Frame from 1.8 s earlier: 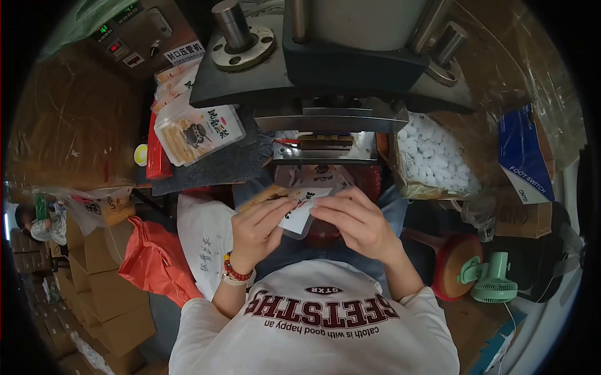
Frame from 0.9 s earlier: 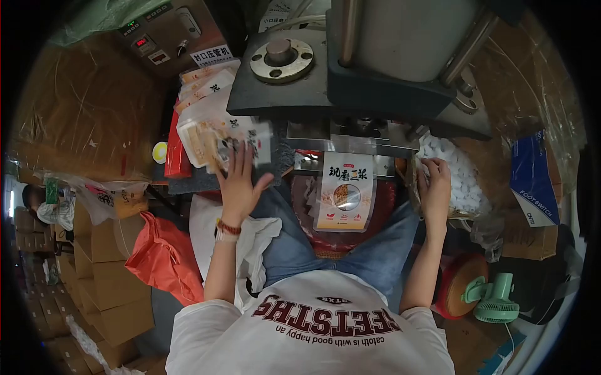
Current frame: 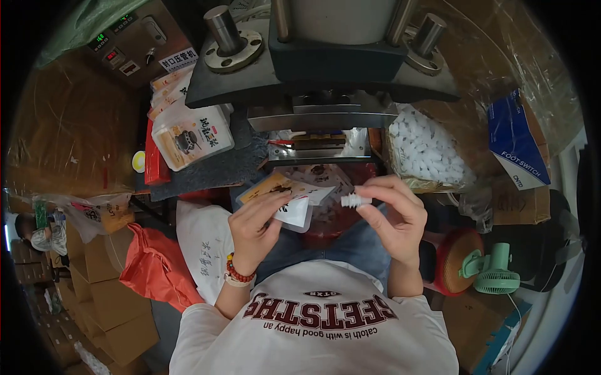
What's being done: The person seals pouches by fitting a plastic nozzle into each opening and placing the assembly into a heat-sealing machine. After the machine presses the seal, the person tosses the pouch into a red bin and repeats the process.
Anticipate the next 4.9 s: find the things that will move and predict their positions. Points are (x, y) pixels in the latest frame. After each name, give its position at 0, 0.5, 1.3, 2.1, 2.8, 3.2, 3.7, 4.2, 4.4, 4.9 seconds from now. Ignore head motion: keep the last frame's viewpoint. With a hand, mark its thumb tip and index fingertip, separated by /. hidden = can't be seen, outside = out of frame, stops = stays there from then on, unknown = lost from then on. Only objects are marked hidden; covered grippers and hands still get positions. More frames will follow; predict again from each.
printed plastic pouch: (285, 198) (317, 203) (319, 178) hidden hidden hidden hidden hidden hidden hidden
printed plastic pouch: (193, 138) (193, 138) (187, 136) (226, 185) (320, 200) (320, 178) (319, 176) hidden hidden hidden
printed plastic pouch: hidden hidden hidden (199, 150) (199, 150) (199, 150) (220, 173) (243, 189) (270, 205) (320, 178)
white plastic nozzle: (354, 201) (327, 172) hidden hidden hidden hidden hidden hidden hidden hidden
white plastic nozzle: hidden hidden hidden (417, 142) (323, 174) hidden hidden hidden hidden hidden
white plastic nozzle: hidden hidden hidden hidden hidden hidden (408, 135) (314, 193) (304, 213) (320, 134)
left hand: (278, 214)/(289, 198) (304, 206)/(306, 199) (206, 122)/(181, 107) (237, 201)/(240, 185) (310, 203)/(311, 202) (312, 150)/(318, 156) (238, 195)/(237, 172) (246, 206)/(254, 188) (265, 217)/(280, 199) (312, 152)/(318, 156)
right hand: (358, 201)/(358, 184) (344, 195)/(342, 168) (405, 193)/(402, 182) (411, 139)/(416, 132) (324, 197)/(329, 177) (401, 146)/(403, 133) (405, 135)/(402, 129) (316, 199)/(319, 179) (312, 221)/(303, 196) (404, 150)/(408, 139)

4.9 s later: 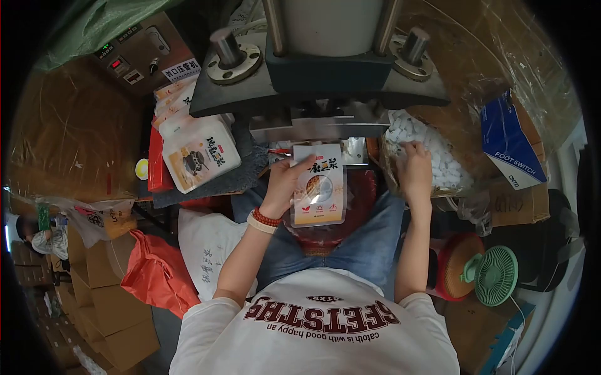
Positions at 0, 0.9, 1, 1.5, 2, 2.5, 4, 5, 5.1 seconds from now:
printed plastic pouch: (318, 185) (315, 169) (315, 169) hidden hidden hidden hidden hidden hidden
printed plastic pouch: (201, 159) (264, 204) (287, 217) (305, 210) (312, 194) (320, 198) hidden hidden hidden
printed plastic pouch: hidden (203, 160) (203, 160) (203, 160) (203, 160) (203, 160) (318, 205) (316, 172) (316, 172)
printed plastic pouch: hidden hidden hidden hidden hidden hidden (204, 160) (256, 196) (266, 202)
white plastic nozzle: (317, 142) (317, 161) (317, 165) hidden hidden hidden hidden hidden hidden
white plastic nozzle: hidden (297, 211) (312, 216) (330, 206) (335, 188) (317, 152) hidden hidden hidden
white plastic nozzle: hidden hidden hidden hidden hidden hidden (320, 161) (316, 149) (315, 147)
left hand: (311, 160)/(316, 164) (256, 221)/(268, 202) (270, 228)/(285, 210) (297, 213)/(308, 199) (312, 204)/(314, 191) (314, 182)/(319, 189) (314, 192)/(315, 198) (256, 217)/(269, 196) (262, 221)/(277, 201)
right hand: (401, 157)/(404, 146) (304, 217)/(301, 200) (315, 219)/(314, 199) (330, 209)/(338, 187) (334, 193)/(347, 168) (388, 169)/(393, 158) (366, 173)/(374, 155) (307, 205)/(304, 188) (307, 218)/(298, 202)

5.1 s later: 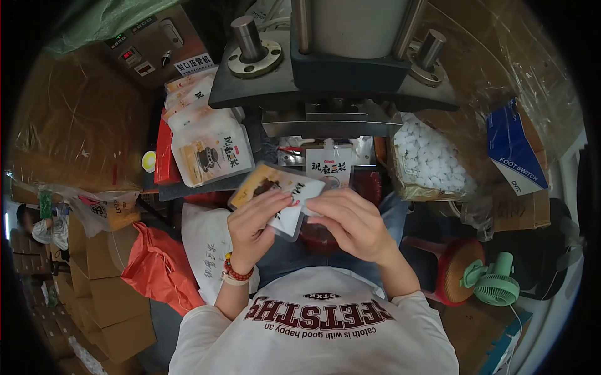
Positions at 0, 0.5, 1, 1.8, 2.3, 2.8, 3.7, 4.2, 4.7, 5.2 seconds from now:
printed plastic pouch: (277, 197) (329, 188) (330, 183) hidden hidden hidden hidden hidden hidden hidden
printed plastic pouch: (213, 156) (213, 156) (211, 163) (321, 195) (331, 193) (320, 187) hidden hidden hidden hidden
printed plastic pouch: hidden hidden hidden (211, 154) (211, 154) (211, 154) (259, 190) (328, 195) (327, 182) (327, 182)
printed plastic pouch: hidden hidden hidden hidden hidden hidden (211, 155) (211, 155) (212, 154) (268, 196)
white plastic nozzle: (308, 209) (328, 144) hidden hidden hidden hidden hidden hidden hidden hidden
white plastic nozzle: hidden hidden hidden (353, 187) (337, 163) hidden hidden hidden hidden hidden
white plastic nozzle: hidden hidden hidden hidden hidden hidden (307, 192) (331, 150) hidden hidden
left hand: (272, 217)/(287, 197) (322, 164)/(328, 168) (256, 182)/(235, 158) (309, 202)/(316, 189) (322, 195)/(322, 196) (323, 159)/(326, 161) (263, 211)/(278, 190) (323, 175)/(327, 182) (253, 161)/(226, 138) (269, 210)/(282, 192)
right hand: (317, 215)/(311, 197) (413, 153)/(421, 137) (409, 155)/(414, 145) (348, 200)/(350, 182) (343, 189)/(348, 166) (404, 162)/(407, 151) (328, 204)/(317, 187) (410, 156)/(416, 142) (411, 162)/(411, 150) (307, 209)/(306, 200)

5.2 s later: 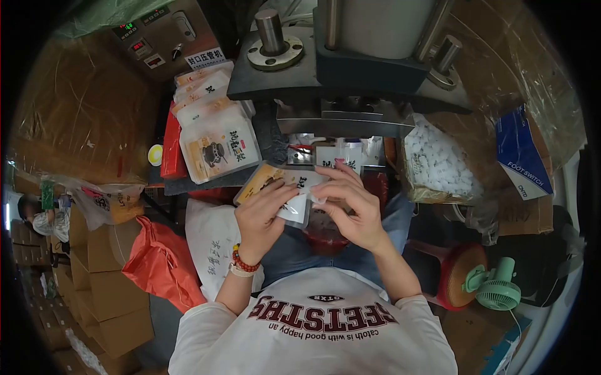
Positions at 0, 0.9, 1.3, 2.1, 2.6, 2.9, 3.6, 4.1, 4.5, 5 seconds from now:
printed plastic pouch: (279, 193) (343, 182) (343, 182) hidden hidden hidden hidden hidden hidden hidden
printed plastic pouch: (221, 152) (221, 152) (236, 177) (333, 200) (337, 180) (337, 180) hidden hidden hidden hidden
printed plastic pouch: hidden hidden (217, 149) (217, 149) (217, 149) (243, 177) (267, 177) (338, 202) (341, 185) (337, 184)
printed plastic pouch: hidden hidden hidden hidden hidden (241, 160) (241, 160) (241, 160) (241, 160) (233, 172)
white plastic nozzle: hidden hidden hidden hidden hidden (411, 152) (348, 191) (343, 160) hidden hidden
left hand: (280, 207)/(293, 190) (310, 158)/(296, 150) (247, 197)/(253, 179) (335, 182)/(336, 184) (302, 154)/(278, 135) (250, 200)/(254, 179) (262, 200)/(271, 182) (332, 188)/(334, 194) (334, 166)/(333, 170) (243, 192)/(240, 174)
right hand: (319, 207)/(319, 197) (411, 158)/(407, 146) (413, 152)/(412, 141) (391, 173)/(398, 151) (412, 155)/(412, 145) (410, 158)/(410, 144) (348, 200)/(349, 183) (376, 177)/(386, 158) (415, 165)/(415, 151) (419, 151)/(420, 145)

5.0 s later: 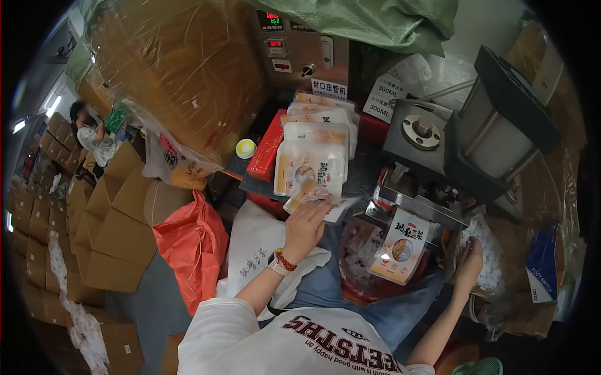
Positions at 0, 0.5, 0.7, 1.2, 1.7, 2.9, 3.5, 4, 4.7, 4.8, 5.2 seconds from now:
printed plastic pouch: (319, 201) (372, 241) (372, 241) (372, 241) hidden hidden hidden hidden hidden hidden hidden
clear plastic bag of pouches: (362, 251) (362, 251) (363, 259) (372, 256) (374, 270) (379, 271) (378, 264) (378, 266) (376, 262) stops
left hand: (321, 221)/(328, 205) (341, 229)/(338, 210) (355, 256)/(353, 246) (344, 246)/(334, 248) (323, 239)/(320, 242) (383, 273)/(382, 270) (375, 287)/(384, 277) (380, 261)/(381, 263) (356, 240)/(356, 239) (366, 246)/(368, 248) (378, 283)/(384, 280)
right hand: (468, 243)/(471, 237) (420, 281)/(424, 274) (437, 265)/(429, 260) (432, 269)/(433, 262) (441, 331)/(437, 330) (392, 274)/(386, 267) (381, 289)/(376, 291) (380, 278)/(380, 273) (367, 302)/(366, 301) (375, 294)/(372, 294) (370, 280)/(369, 275)

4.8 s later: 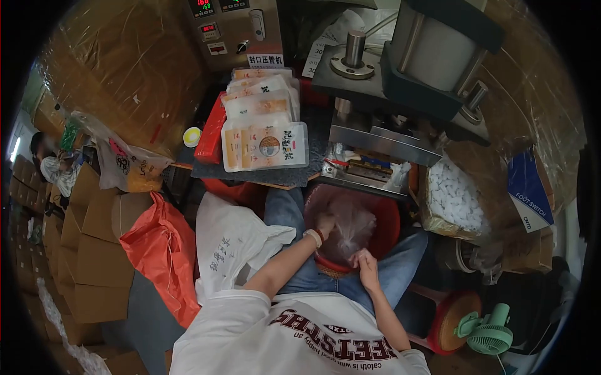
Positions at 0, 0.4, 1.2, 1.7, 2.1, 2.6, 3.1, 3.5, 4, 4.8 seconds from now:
clear plastic bag of pouches: (349, 228) (347, 224) (349, 228) (355, 243) (310, 252) (77, 368) outside hidden hidden hidden
empty clear plastic bag: hidden hidden hidden hidden hidden (330, 239) (330, 239) (340, 224) (341, 235) (328, 221)
red plastic basin: (353, 226) (353, 226) (353, 226) (353, 226) (353, 226) (353, 226) (347, 229) (348, 224) (350, 239) (353, 227)
left hand: (334, 214)/(337, 216) (353, 246)/(358, 241) (359, 228)/(356, 237) (358, 252)/(368, 260) (215, 253)/(242, 241) unknown
right hand: (353, 259)/(350, 260) (345, 246)/(342, 241) (356, 245)/(358, 244) (379, 241)/(380, 231) (368, 232)/(348, 222) (313, 215)/(301, 216) (365, 214)/(354, 212) (388, 239)/(406, 231) (386, 242)/(403, 235) (320, 235)/(310, 221)

